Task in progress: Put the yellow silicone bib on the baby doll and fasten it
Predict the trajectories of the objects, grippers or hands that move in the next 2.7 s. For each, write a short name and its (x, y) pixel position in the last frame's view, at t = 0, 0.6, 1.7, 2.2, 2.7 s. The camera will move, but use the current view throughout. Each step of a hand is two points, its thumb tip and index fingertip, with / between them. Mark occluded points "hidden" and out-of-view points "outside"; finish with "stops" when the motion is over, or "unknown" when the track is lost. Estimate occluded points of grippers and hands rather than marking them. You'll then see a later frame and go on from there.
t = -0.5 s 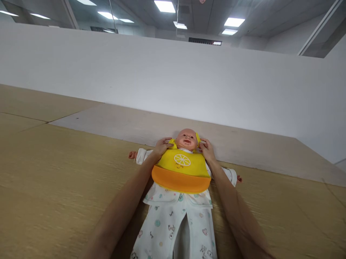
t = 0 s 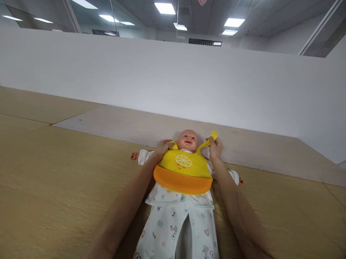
right hand: (211, 137)/(209, 140) (216, 136)/(214, 139) (206, 142)/(205, 143) (207, 145)/(208, 147) unknown

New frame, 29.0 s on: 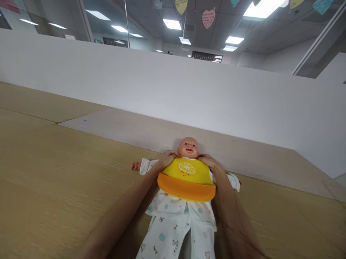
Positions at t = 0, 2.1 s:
left hand: (175, 155)/(179, 158) (173, 147)/(175, 143)
right hand: (197, 160)/(195, 160) (213, 140)/(215, 140)

